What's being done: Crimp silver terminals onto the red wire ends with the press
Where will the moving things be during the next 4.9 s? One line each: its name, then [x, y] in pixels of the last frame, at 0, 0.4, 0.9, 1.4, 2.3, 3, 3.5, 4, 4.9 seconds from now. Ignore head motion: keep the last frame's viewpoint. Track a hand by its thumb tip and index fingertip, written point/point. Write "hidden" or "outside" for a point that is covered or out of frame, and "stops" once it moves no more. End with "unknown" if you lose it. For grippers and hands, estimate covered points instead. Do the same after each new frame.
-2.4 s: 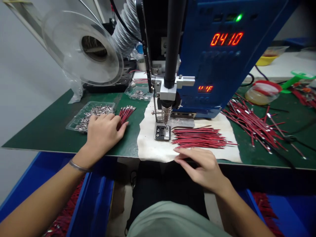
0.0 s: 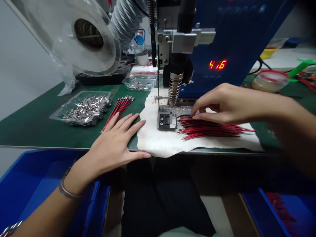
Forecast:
short red wire: hidden hidden hidden hidden [185, 115] [190, 94] [184, 106] [179, 115] [174, 114]
small silver terminal: hidden hidden hidden hidden hidden hidden [86, 105] [78, 101] [134, 103]
left hand: [148, 157]/[145, 121] [148, 158]/[145, 122] [128, 131]/[130, 114] unknown
right hand: [196, 120]/[192, 122] [195, 119]/[190, 121] [193, 121]/[188, 124] [191, 126]/[187, 128] [191, 118]/[189, 119] [193, 99]/[191, 97] [189, 107]/[188, 107] [184, 114]/[186, 118] [180, 115]/[177, 116]

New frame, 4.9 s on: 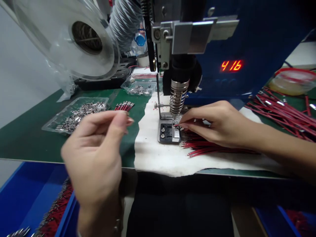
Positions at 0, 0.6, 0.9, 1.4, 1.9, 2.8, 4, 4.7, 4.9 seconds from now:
small silver terminal: [128, 115] [162, 115] [165, 118] [171, 121] stops
left hand: [120, 121]/[121, 114] [164, 117]/[163, 117] [165, 120]/[164, 121] [171, 122]/[171, 122] [172, 122]/[171, 123] [174, 120]/[167, 123] [171, 122]/[167, 126] stops

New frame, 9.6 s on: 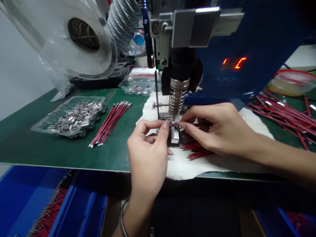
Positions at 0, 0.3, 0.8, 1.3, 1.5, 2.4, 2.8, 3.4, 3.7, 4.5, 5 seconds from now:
short red wire: [178, 124] [179, 124] [179, 124] [178, 124] [178, 124] [180, 124] [181, 124] [183, 123] stops
left hand: [170, 122]/[165, 129] [170, 122]/[165, 128] [170, 123]/[165, 128] [171, 122]/[165, 128] [170, 122]/[165, 128] [169, 123]/[165, 128] [171, 123]/[166, 129] [173, 123]/[169, 125] [173, 124]/[171, 127] stops
right hand: [184, 126]/[182, 127] [184, 125]/[183, 128] [184, 125]/[183, 129] [184, 125]/[183, 129] [184, 126]/[183, 129] [187, 126]/[182, 129] [189, 127]/[183, 129] [191, 124]/[187, 126] [192, 124]/[187, 126] [193, 123]/[190, 128] [192, 123]/[187, 127]

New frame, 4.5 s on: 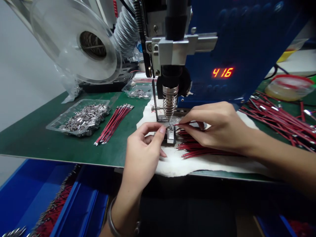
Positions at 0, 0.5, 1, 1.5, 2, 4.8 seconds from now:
short red wire: [179, 124] [178, 125] [180, 121] [190, 126] [277, 95] hidden
small silver terminal: [167, 127] [168, 127] [150, 123] [138, 82] hidden hidden
left hand: [166, 125]/[165, 130] [166, 126]/[165, 129] [149, 120]/[147, 123] [139, 86]/[136, 85] [138, 90]/[133, 93] unknown
right hand: [186, 125]/[183, 129] [185, 125]/[181, 129] [187, 123]/[182, 125] [198, 124]/[195, 129] [274, 100]/[283, 100] [194, 148]/[187, 150]

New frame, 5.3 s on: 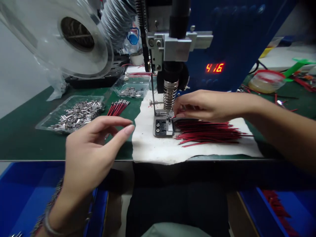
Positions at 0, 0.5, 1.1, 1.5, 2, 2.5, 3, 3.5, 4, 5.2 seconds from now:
small silver terminal: [134, 124] [155, 108] [162, 111] [159, 110] [163, 113] [165, 116] stops
left hand: [133, 129]/[130, 123] [152, 111]/[154, 105] [162, 115]/[159, 109] [159, 112]/[157, 111] [163, 114]/[160, 113] [165, 116]/[162, 119] [165, 115]/[162, 119] [164, 117]/[163, 118] [165, 117]/[163, 119] [166, 116]/[160, 119]

